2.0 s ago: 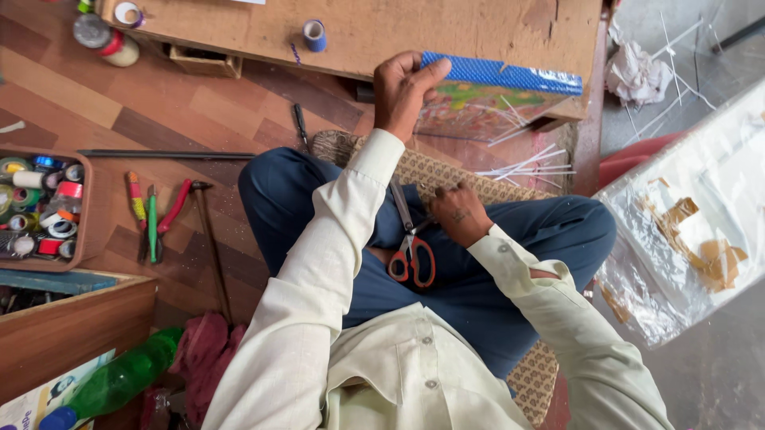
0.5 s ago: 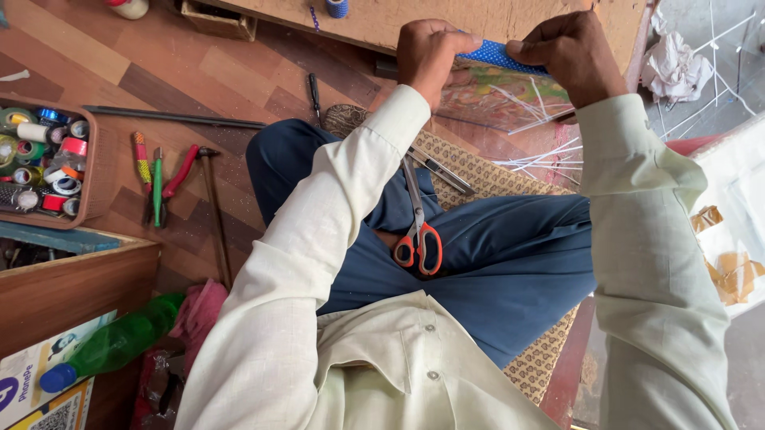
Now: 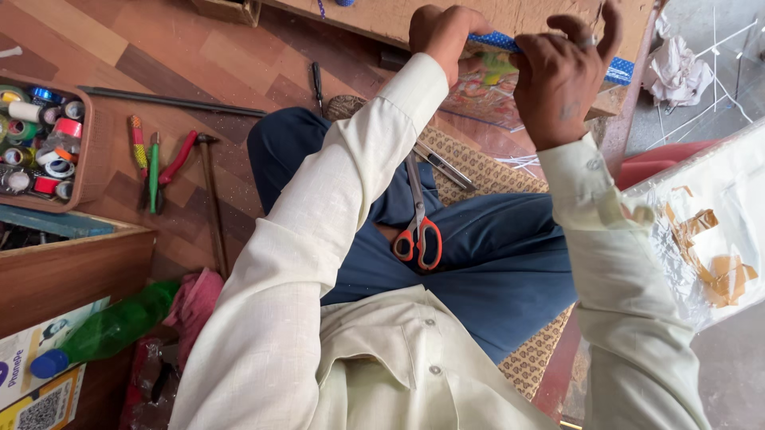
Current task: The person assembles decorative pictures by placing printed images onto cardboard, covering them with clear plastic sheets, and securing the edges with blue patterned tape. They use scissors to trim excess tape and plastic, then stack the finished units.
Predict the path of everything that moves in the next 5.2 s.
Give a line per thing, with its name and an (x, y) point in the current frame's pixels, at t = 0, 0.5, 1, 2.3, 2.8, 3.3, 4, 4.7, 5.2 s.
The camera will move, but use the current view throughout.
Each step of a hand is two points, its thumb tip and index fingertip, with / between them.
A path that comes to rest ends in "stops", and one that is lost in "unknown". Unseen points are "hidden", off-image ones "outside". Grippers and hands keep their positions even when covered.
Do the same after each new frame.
cardboard-backed picture with blue tape edges: (508, 79) (522, 88) (533, 90) (528, 90) (531, 84) (510, 83) (540, 83) (548, 92) (551, 95)
left hand: (482, 22)/(477, 29) (490, 41)/(502, 17) (566, 74)/(563, 18) unknown
right hand: (526, 57)/(520, 52) (522, 53)/(528, 47) (610, 72)/(600, 80) (569, 79)/(580, 65) (557, 66)/(563, 51) (600, 73)/(610, 63) (476, 104)/(496, 104) (470, 114)/(490, 104) (464, 124)/(486, 109)

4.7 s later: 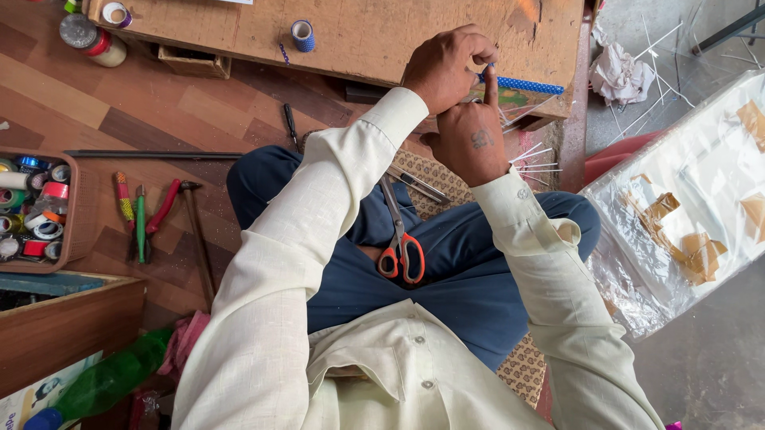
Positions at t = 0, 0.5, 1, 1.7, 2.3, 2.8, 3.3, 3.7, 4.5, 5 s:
cardboard-backed picture with blue tape edges: (496, 105) (499, 107) (478, 109) (473, 117) (476, 117) (481, 97) (435, 139) (401, 108) (380, 83) (384, 79)
orange-handled scissors: (398, 232) (398, 232) (398, 232) (398, 232) (398, 232) (398, 232) (398, 232) (394, 238) (413, 247) (438, 235)
left hand: (470, 72)/(486, 62) (472, 72)/(485, 70) (488, 66)/(479, 67) (484, 83)/(466, 79) (476, 84)/(476, 84) (475, 102)/(474, 92) (391, 183)/(394, 175) (388, 185)/(388, 165) (400, 169)/(403, 147) (405, 175)/(410, 153)
right hand: (430, 132)/(447, 122) (427, 143)/(444, 126) (457, 130)/(467, 133) (486, 105)/(494, 88) (488, 100)/(498, 95) (524, 101)/(533, 104) (422, 255)/(426, 243) (395, 267)/(401, 250) (438, 259)/(399, 250) (420, 287)/(415, 236)

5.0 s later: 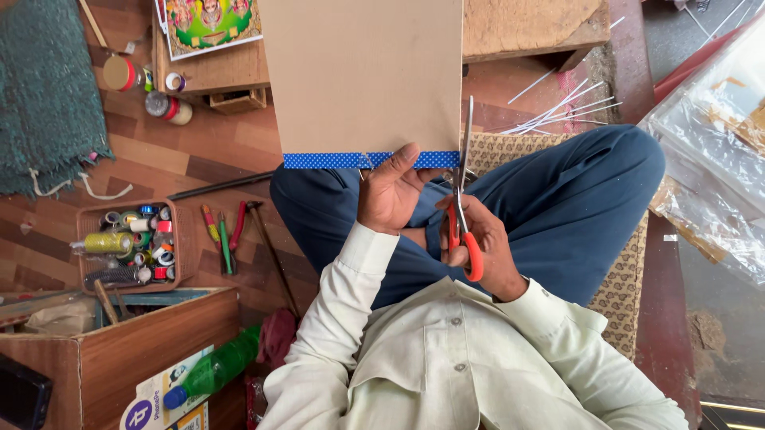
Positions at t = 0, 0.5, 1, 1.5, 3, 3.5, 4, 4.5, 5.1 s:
cardboard-backed picture with blue tape edges: (366, 62) (377, 54) (387, 52) (383, 56) (441, 63) (446, 67) (443, 78) (406, 84) (395, 33)
orange-handled scissors: (459, 201) (460, 192) (465, 184) (466, 187) (495, 161) (521, 140) (533, 130) (526, 139) (460, 203)
left hand: (410, 149)/(412, 126) (415, 158)/(417, 137) (419, 164)/(421, 141) (419, 165)/(424, 150) (432, 189)/(437, 168) (434, 199)/(438, 175) (433, 209)/(432, 185) (420, 193)/(416, 169) (397, 153)/(402, 142)
right hand: (442, 254)/(437, 207) (430, 239)/(438, 194) (430, 218)/(441, 185) (429, 228)/(441, 190) (459, 175)/(475, 146) (476, 151)/(495, 127) (488, 139)/(507, 115) (496, 161)/(508, 161) (447, 242)/(468, 189)

